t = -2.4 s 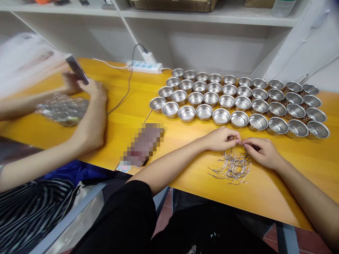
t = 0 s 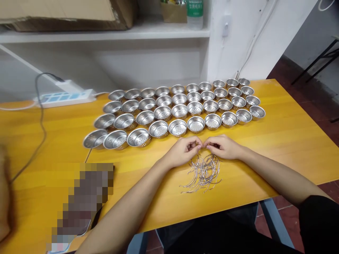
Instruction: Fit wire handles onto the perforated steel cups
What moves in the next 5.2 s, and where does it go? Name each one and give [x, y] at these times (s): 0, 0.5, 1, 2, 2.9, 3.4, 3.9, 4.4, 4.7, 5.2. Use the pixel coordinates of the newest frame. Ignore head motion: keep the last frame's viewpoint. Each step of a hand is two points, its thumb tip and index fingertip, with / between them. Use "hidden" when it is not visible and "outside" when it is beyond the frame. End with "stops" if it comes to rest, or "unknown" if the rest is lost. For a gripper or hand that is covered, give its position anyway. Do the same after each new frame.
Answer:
perforated steel cup: [257, 113] [257, 113] [257, 113] [272, 101] [199, 143] stops
left hand: [202, 149]/[200, 150] [202, 149]/[200, 150] [202, 148]/[200, 149] [202, 146]/[200, 149] [206, 160]/[203, 134] [206, 161]/[203, 134] [206, 161]/[203, 134] [206, 164]/[203, 137] [204, 165]/[203, 138] [205, 166]/[204, 135]
right hand: [207, 147]/[203, 150] [219, 132]/[214, 134] [271, 97]/[272, 103] [277, 93]/[278, 100] [210, 137]/[216, 141] [211, 150]/[214, 151] [211, 145]/[214, 144] [209, 140]/[214, 138] [210, 138]/[213, 135] [212, 138]/[212, 138]

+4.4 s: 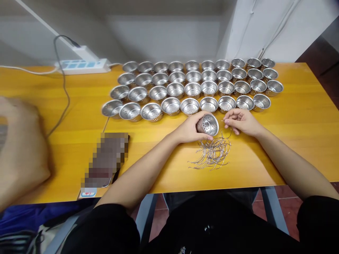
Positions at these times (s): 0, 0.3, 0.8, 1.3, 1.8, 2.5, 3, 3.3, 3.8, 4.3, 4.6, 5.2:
curved wire handle: [231, 128] [230, 127] [230, 124] stops
right hand: [220, 122]/[224, 121] [222, 120]/[223, 118] [224, 120]/[222, 121] [226, 120]/[223, 122] [227, 120]/[225, 124] [226, 120]/[226, 122] [227, 121]/[228, 124] [228, 121]/[227, 124] [226, 122]/[227, 127] [226, 121]/[227, 125] [227, 119]/[225, 123] [227, 127]/[229, 126]

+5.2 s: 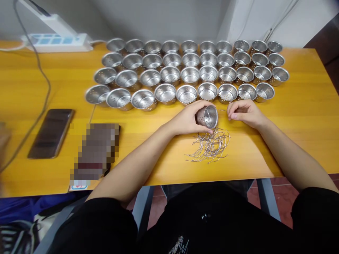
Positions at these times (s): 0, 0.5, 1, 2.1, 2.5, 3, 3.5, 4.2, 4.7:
curved wire handle: [229, 114] [226, 120] [224, 121] [223, 121] [222, 121] [220, 121] [220, 121] [222, 118] [222, 115]
right hand: [228, 119]/[229, 117] [226, 127]/[227, 126] [224, 130]/[226, 127] [221, 130]/[222, 128] [220, 130]/[222, 128] [218, 125]/[218, 125] [217, 127]/[220, 129] [218, 119]/[217, 119] [216, 121]/[214, 120]

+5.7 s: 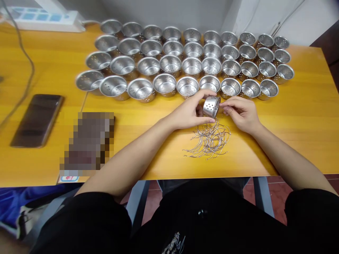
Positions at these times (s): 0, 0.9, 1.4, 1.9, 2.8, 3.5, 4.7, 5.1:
perforated steel cup: [211, 107] [211, 107] [211, 106] [211, 105] [209, 98] [209, 104] [211, 107] [212, 107]
curved wire handle: [227, 107] [228, 107] [226, 107] [221, 107] [227, 103] [230, 103] [224, 113] [224, 112]
left hand: [217, 127]/[216, 97] [217, 127]/[216, 97] [216, 127]/[216, 97] [210, 128]/[213, 96] [202, 119]/[207, 87] [209, 127]/[213, 93] [211, 131]/[216, 97] [211, 132]/[217, 98]
right hand: [222, 108]/[216, 109] [224, 106]/[216, 105] [227, 107]/[214, 107] [221, 111]/[214, 103] [222, 105]/[221, 104] [231, 101]/[234, 101] [226, 109]/[225, 115] [227, 109]/[227, 115]

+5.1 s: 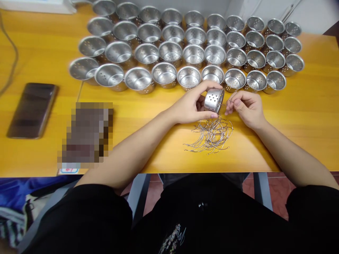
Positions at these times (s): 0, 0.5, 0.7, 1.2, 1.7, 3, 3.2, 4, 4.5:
curved wire handle: [227, 106] [226, 107] [226, 107] [223, 108] [223, 108] [225, 103] [224, 103] [220, 110] [218, 111]
left hand: [213, 126]/[220, 90] [216, 127]/[221, 95] [217, 128]/[221, 97] [218, 128]/[220, 97] [219, 128]/[220, 98] [213, 120]/[221, 80] [215, 119]/[223, 87] [221, 119]/[221, 91] [218, 124]/[219, 94]
right hand: [231, 102]/[230, 109] [225, 104]/[228, 110] [221, 105]/[227, 112] [216, 108]/[230, 114] [215, 107]/[231, 113] [227, 102]/[226, 107] [226, 104]/[224, 108] [216, 112]/[216, 114] [217, 115]/[213, 117]

